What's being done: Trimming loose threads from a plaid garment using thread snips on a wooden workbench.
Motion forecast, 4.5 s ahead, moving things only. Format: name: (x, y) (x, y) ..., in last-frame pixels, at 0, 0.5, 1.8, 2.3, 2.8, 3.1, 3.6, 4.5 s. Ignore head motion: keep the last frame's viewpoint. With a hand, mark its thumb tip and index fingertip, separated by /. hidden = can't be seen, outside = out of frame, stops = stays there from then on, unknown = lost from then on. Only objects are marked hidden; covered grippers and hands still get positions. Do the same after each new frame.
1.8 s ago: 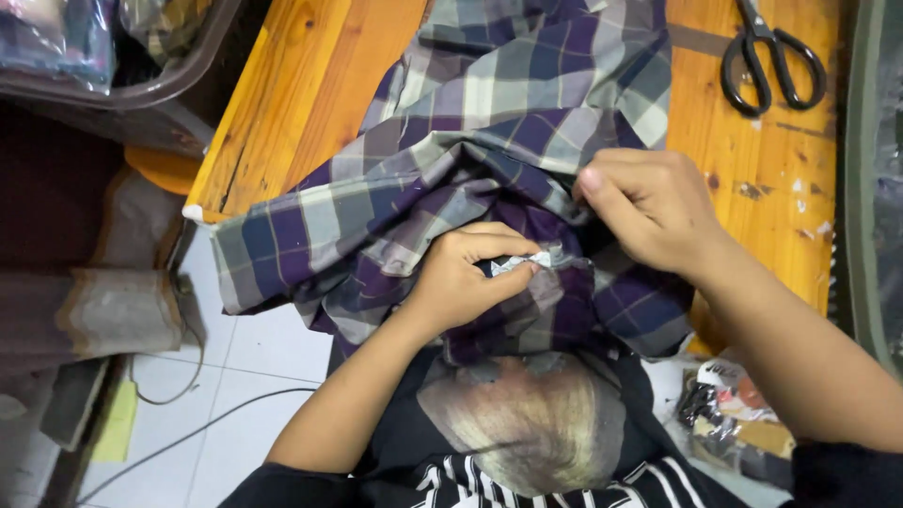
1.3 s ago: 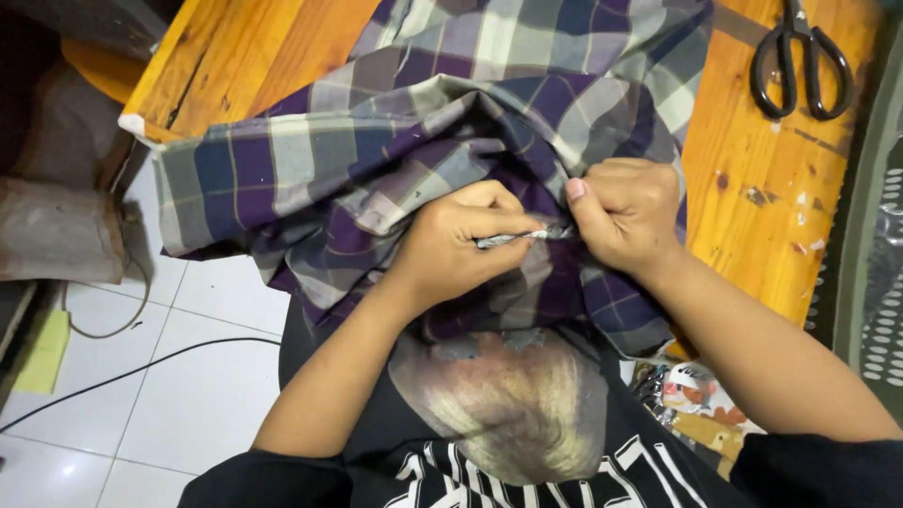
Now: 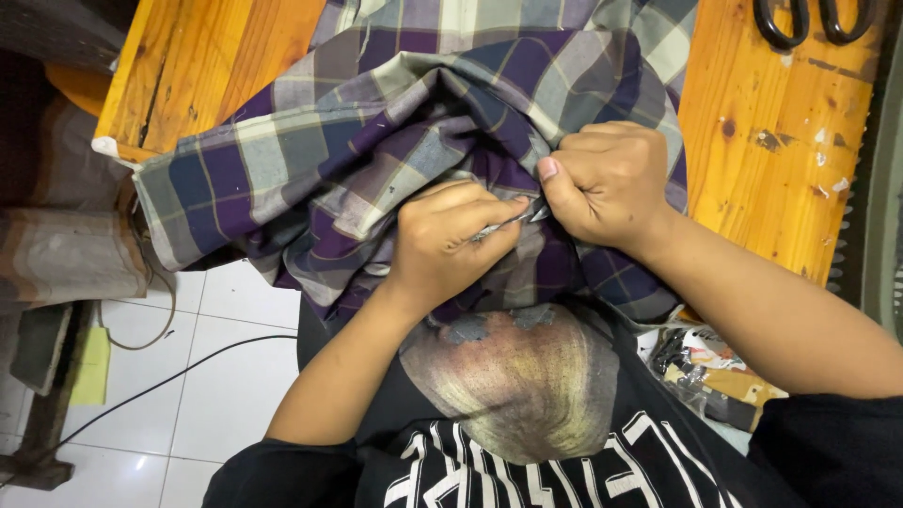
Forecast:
left hand: (520, 201)/(527, 210) (527, 203)/(529, 212) (520, 224)/(521, 223) (517, 230)/(525, 231) (517, 228)/(523, 222) (523, 217)/(522, 210) (523, 207)/(521, 205) (522, 199)/(521, 197)

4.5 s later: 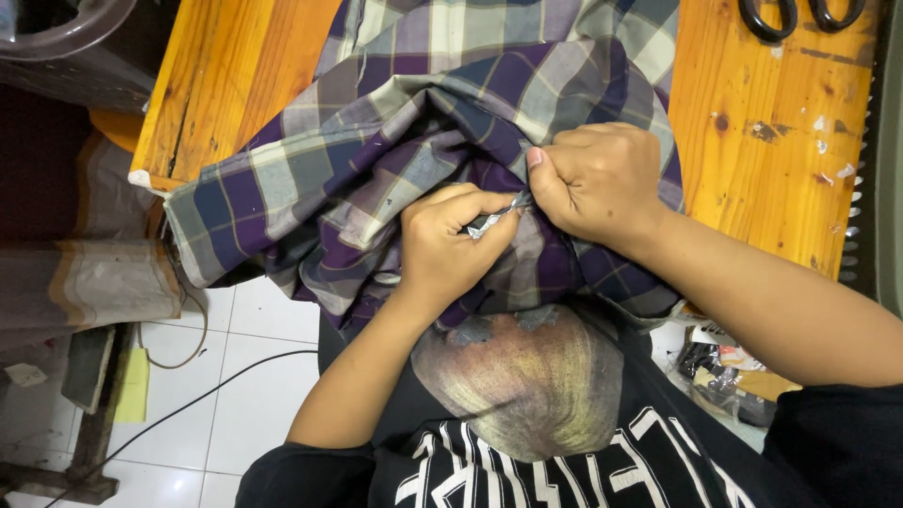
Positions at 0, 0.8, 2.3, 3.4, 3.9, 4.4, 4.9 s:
purple plaid shirt: (447, 134) (451, 133) (460, 134) (443, 118) stops
black thread snips: (525, 200) (523, 201) hidden (577, 264) (526, 286) (528, 280) (531, 279)
left hand: (513, 204)/(511, 202) (515, 206)/(515, 201) (493, 215)/(508, 187) (477, 222)/(468, 186) (457, 220)/(441, 178) (466, 228)/(451, 196) (469, 225)/(452, 198)
right hand: (540, 149)/(574, 195) (537, 153)/(571, 196) (565, 126)/(596, 172) (576, 221)/(563, 274) (531, 244)/(526, 317) (531, 231)/(531, 308) (529, 229)/(535, 309)

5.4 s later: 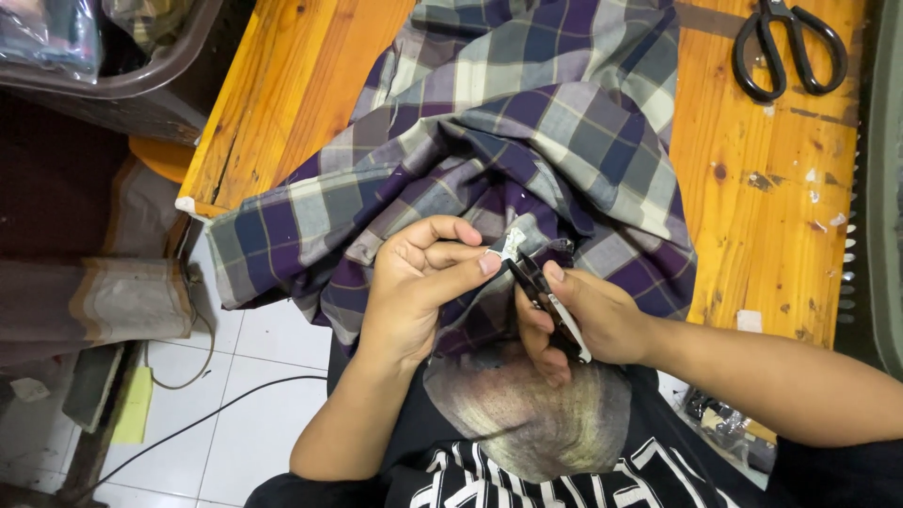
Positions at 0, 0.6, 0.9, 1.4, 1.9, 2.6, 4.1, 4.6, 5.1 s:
black thread snips: (549, 306) (550, 305) (547, 307) (545, 304) (547, 306) (542, 308) (524, 281) stops
left hand: (494, 260)/(477, 238) (500, 276)/(483, 242) (501, 276)/(486, 247) (500, 277)/(486, 245) (501, 276)/(487, 246) (506, 270)/(476, 238) (510, 267)/(481, 258) stops
right hand: (551, 261)/(551, 337) (547, 257)/(553, 333) (549, 260)/(552, 339) (538, 263)/(556, 335) (543, 262)/(559, 337) (548, 272)/(543, 342) (533, 285)/(538, 328) stops

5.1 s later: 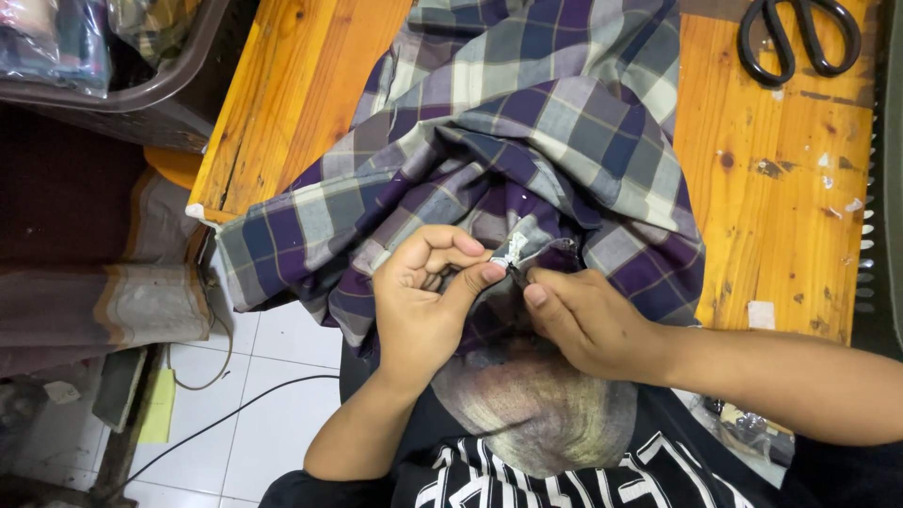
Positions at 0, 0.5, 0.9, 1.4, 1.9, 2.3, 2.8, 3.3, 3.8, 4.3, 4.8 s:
purple plaid shirt: (481, 159) (481, 160) (478, 160) (482, 159) (482, 158) (481, 159) (479, 161) (481, 162) (485, 164) (505, 155) (512, 153)
black thread snips: (521, 279) (521, 283) (521, 282) (521, 280) (520, 280) (524, 280) (578, 275) (570, 276) (686, 147) (865, 24) (604, 216)
left hand: (502, 261)/(476, 251) (503, 265)/(481, 257) (501, 265)/(480, 254) (502, 266)/(482, 253) (502, 266)/(478, 255) (507, 268)/(483, 257) (515, 271)/(487, 250) (530, 271)/(505, 254) (517, 271)/(510, 250) (529, 254)/(523, 237) (529, 242)/(523, 224)
right hand: (531, 281)/(548, 334) (530, 281)/(550, 335) (534, 287)/(548, 336) (536, 283)/(550, 330) (535, 284)/(552, 332) (534, 281)/(551, 332) (527, 306)/(543, 256) (533, 271)/(525, 265) (630, 160)/(626, 151) outside (554, 228)/(552, 222)

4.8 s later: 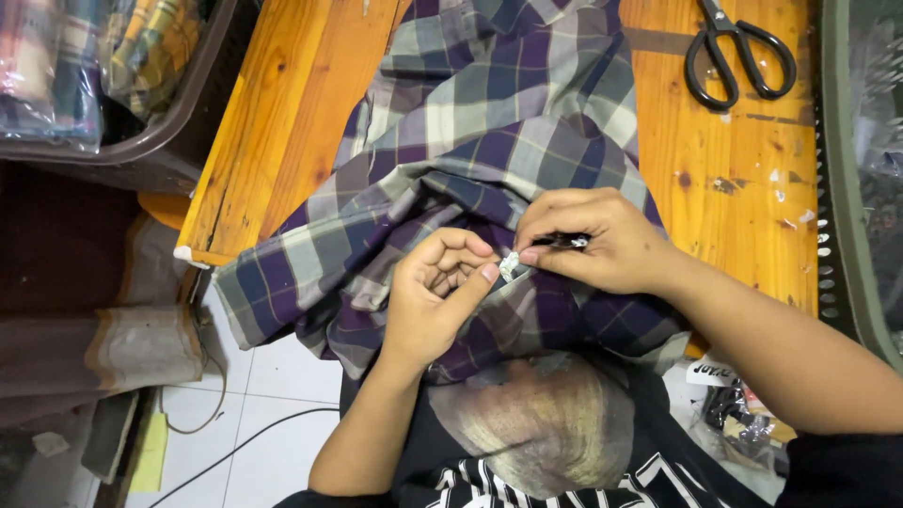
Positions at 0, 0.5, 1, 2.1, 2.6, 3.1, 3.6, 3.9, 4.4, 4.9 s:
purple plaid shirt: (473, 188) (455, 186) (458, 195) (456, 204) (460, 203) stops
black thread snips: (560, 241) (557, 246) (549, 247) (529, 264) (529, 267) (528, 268) (530, 269) stops
left hand: (495, 268)/(489, 252) (503, 274)/(497, 244) (505, 272)/(516, 260) (516, 271)/(524, 266) (516, 271)/(524, 267) (518, 272)/(527, 267) (521, 277)/(529, 270) stops
right hand: (515, 255)/(513, 249) (512, 259)/(510, 256) (557, 219)/(575, 245) (533, 231)/(581, 258) (531, 234)/(576, 263) (531, 232)/(572, 262) (532, 231)/(572, 262) (533, 235)/(574, 259) (531, 239)/(576, 260) (530, 244)/(571, 260)

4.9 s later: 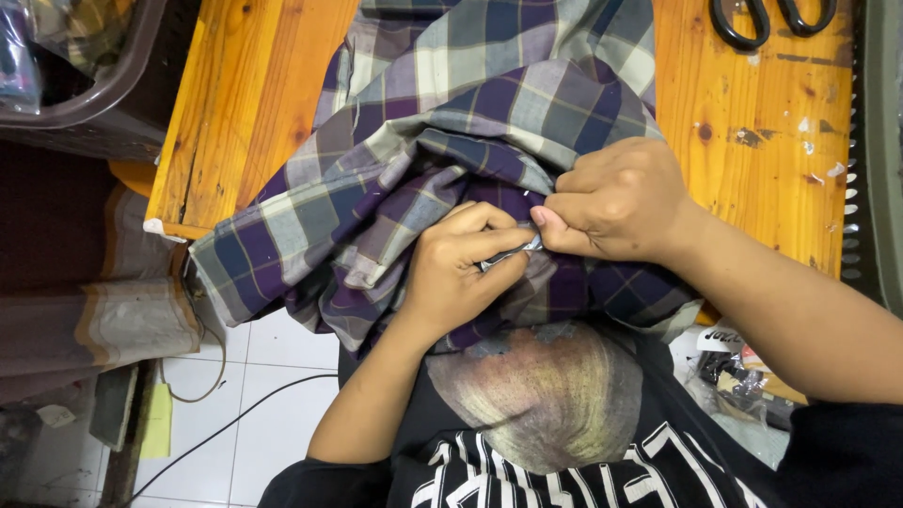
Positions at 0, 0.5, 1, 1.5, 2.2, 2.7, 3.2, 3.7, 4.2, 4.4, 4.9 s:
black thread snips: (536, 240) (536, 240) (536, 241) (535, 238) (532, 237) (531, 234) (529, 229) (526, 228) (525, 226) (523, 225) (539, 224)
left hand: (526, 244)/(538, 240) (527, 245)/(539, 241) (525, 247)/(534, 243) (524, 245)/(533, 241) (523, 243)/(532, 238) (520, 239)/(532, 237) (517, 234)/(528, 232) (517, 230)/(525, 231) (515, 228)/(523, 229) (512, 226)/(522, 228) (523, 231)/(532, 226)
right hand: (536, 204)/(582, 221) (536, 205)/(579, 222) (536, 205)/(578, 222) (536, 203)/(578, 223) (538, 203)/(574, 224) (539, 200)/(573, 223) (541, 195)/(573, 218) (540, 194)/(571, 220) (540, 190)/(570, 220) (539, 193)/(570, 222) (545, 177)/(582, 215)

